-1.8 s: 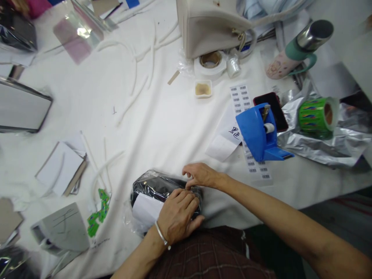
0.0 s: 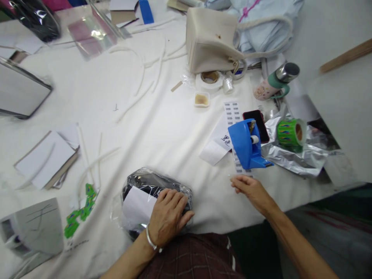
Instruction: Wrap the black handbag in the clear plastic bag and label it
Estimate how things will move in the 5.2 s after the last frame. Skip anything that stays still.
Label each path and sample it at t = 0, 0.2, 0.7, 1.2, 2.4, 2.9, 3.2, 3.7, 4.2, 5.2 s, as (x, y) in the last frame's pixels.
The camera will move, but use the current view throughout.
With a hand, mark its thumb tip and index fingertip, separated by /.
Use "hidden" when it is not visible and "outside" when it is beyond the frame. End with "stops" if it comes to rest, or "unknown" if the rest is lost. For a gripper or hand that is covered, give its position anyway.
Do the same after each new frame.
black handbag in clear plastic bag: (153, 201) (153, 201) (153, 202) (154, 199) (156, 210) (154, 206) (132, 210) (144, 177) (146, 190) (146, 190)
piece of clear tape: (231, 179) (188, 180) (175, 187) hidden hidden hidden hidden hidden hidden hidden
left hand: (193, 212)/(191, 200) (193, 212)/(190, 199) (193, 212)/(189, 200) (192, 212)/(189, 199) (116, 190)/(129, 185) (94, 193)/(125, 180) (6, 246)/(76, 209) (113, 214)/(112, 189) (119, 234)/(107, 213) (198, 244)/(199, 230)
right hand: (232, 180)/(232, 181) (188, 185)/(187, 174) (170, 193)/(179, 187) (183, 180)/(183, 177) (183, 188)/(189, 195) (177, 187)/(183, 193) (185, 208)/(182, 194) (169, 202)/(178, 179) (170, 214)/(177, 192) unknown

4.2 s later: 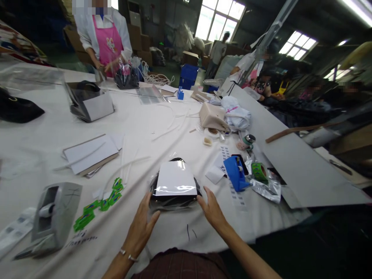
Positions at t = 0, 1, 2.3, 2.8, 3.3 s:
strip of barcode labels: (238, 196) hidden (246, 191) (248, 192) (230, 159)
small barcode sticker: hidden hidden hidden (248, 197) (192, 179)
left hand: (155, 210)/(150, 191) (213, 228)/(210, 226) (242, 197)/(240, 194) unknown

